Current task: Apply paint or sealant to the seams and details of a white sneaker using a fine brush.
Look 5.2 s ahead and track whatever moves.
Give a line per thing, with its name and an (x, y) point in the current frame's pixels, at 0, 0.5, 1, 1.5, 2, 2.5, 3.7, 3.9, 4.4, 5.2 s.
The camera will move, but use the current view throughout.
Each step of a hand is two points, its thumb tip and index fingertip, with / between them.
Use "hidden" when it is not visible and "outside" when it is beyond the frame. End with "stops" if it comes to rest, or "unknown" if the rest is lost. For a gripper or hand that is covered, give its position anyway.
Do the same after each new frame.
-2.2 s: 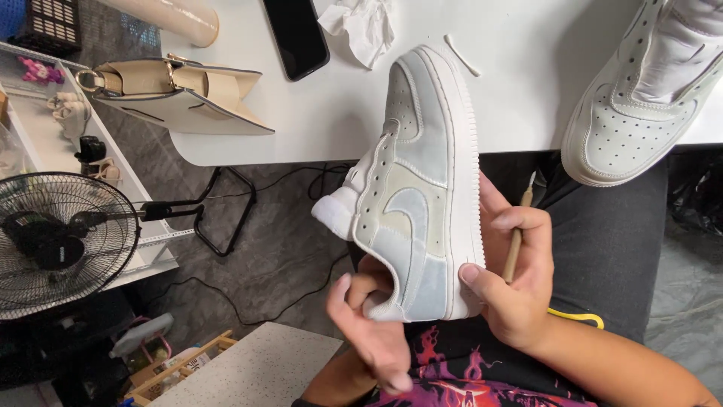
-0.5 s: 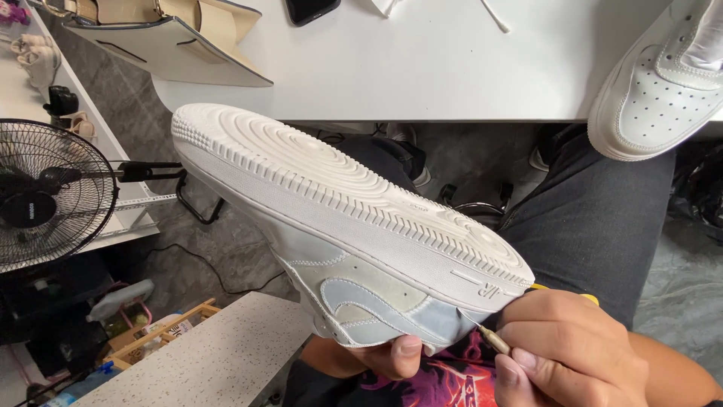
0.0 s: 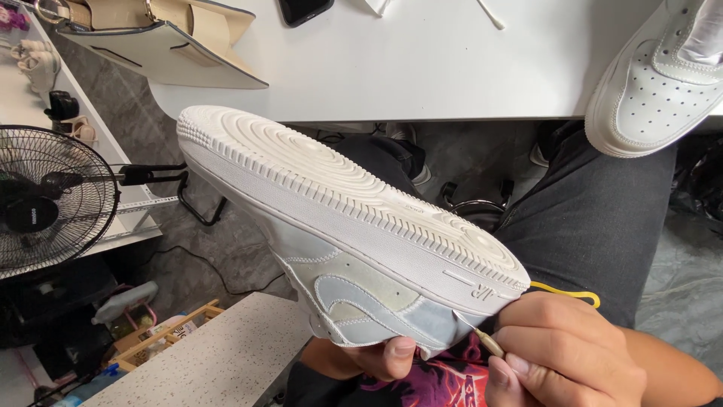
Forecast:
white sneaker with pale blue and green panels: (356, 232) (353, 237) (351, 237) (354, 237) (348, 245) (346, 248) (352, 224) (364, 214) (385, 211) (392, 212)
fine wooden-handled detail tool: (496, 349) (486, 348) (494, 351) (503, 348) (488, 347) (487, 353) (487, 359) (483, 350) (524, 357) (526, 359)
left hand: (410, 341)/(411, 282) (405, 345)/(393, 280) (404, 343)/(400, 278) (405, 341)/(384, 278) (414, 366)/(398, 303) outside/(417, 356) (410, 341)/(413, 303) (402, 337)/(404, 303) (404, 332)/(399, 291) (403, 330)/(401, 295)
right hand: (481, 343)/(522, 360) (476, 343)/(510, 360) (482, 350)/(523, 365) (490, 344)/(539, 360) (468, 345)/(511, 353) (465, 351)/(518, 361) (477, 370)/(512, 357) (476, 366)/(502, 350) (481, 353)/(492, 334) (485, 346)/(498, 337)

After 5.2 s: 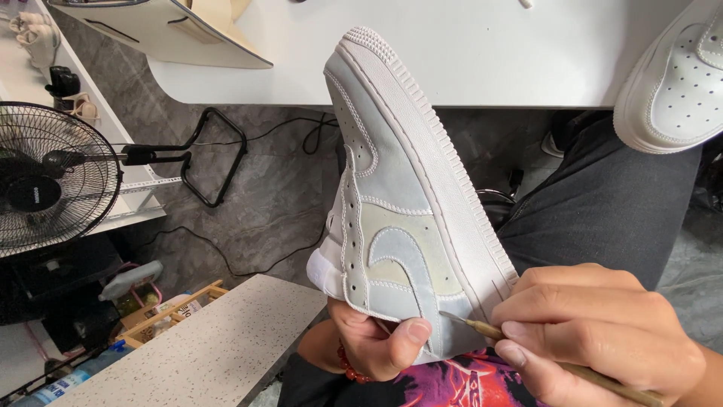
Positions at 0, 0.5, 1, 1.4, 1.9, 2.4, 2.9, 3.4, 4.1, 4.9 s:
left hand: (414, 323)/(413, 287) (414, 320)/(415, 285) (417, 318)/(415, 277) (419, 317)/(412, 269) (415, 322)/(411, 275) (412, 321)/(406, 273) (413, 322)/(407, 276) (414, 322)/(409, 272) (412, 323)/(407, 279) (414, 323)/(412, 283)

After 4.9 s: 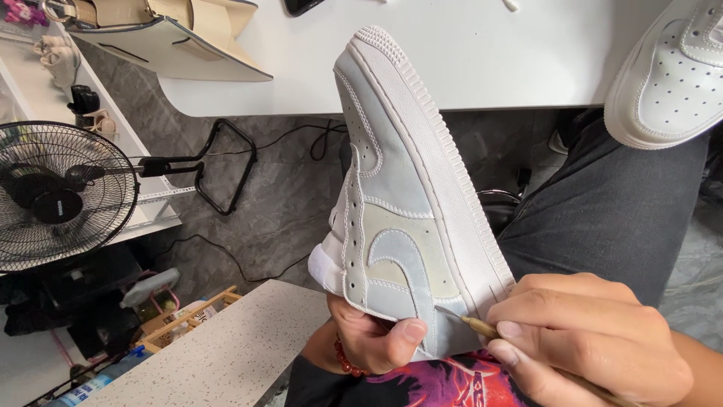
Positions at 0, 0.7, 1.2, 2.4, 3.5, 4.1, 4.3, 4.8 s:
white sneaker with pale blue and green panels: (407, 203) (408, 206) (410, 205) (412, 206) (421, 201) (395, 191) (380, 198) (410, 199)
fine wooden-handled detail tool: (533, 357) (535, 362) (540, 361) (540, 359) (544, 365) (529, 326) (520, 322) (592, 320)
left hand: (412, 325)/(409, 285) (411, 326)/(407, 275) (413, 325)/(408, 276) (414, 327)/(409, 279) (413, 318)/(411, 255) (433, 318)/(432, 274) (447, 317)/(451, 295) (428, 319)/(427, 287)
right hand: (492, 345)/(510, 331) (491, 344)/(512, 334) (498, 346)/(515, 337) (497, 341)/(516, 333) (509, 350)/(525, 347) (478, 331)/(488, 313) (469, 326)/(490, 315) (517, 316)/(563, 333)

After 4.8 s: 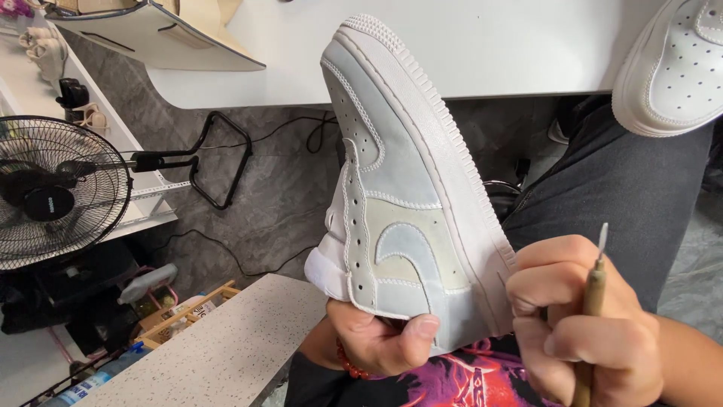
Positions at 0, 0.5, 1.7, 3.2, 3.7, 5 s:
white sneaker with pale blue and green panels: (404, 196) (406, 189) (435, 211) (437, 220) (437, 219) (425, 208)
fine wooden-handled detail tool: (591, 317) (524, 337) (546, 322) (542, 334) (549, 331) (524, 337)
left hand: (425, 318)/(423, 285) (407, 307)/(413, 280) (407, 317)/(412, 310) (402, 319)/(401, 204) (401, 325)/(415, 287) (407, 319)/(412, 273)
right hand: (514, 313)/(561, 330) (471, 320)/(497, 315) (566, 334)/(564, 314) (557, 344)/(571, 340) (579, 350)/(570, 325) (518, 349)/(540, 331)

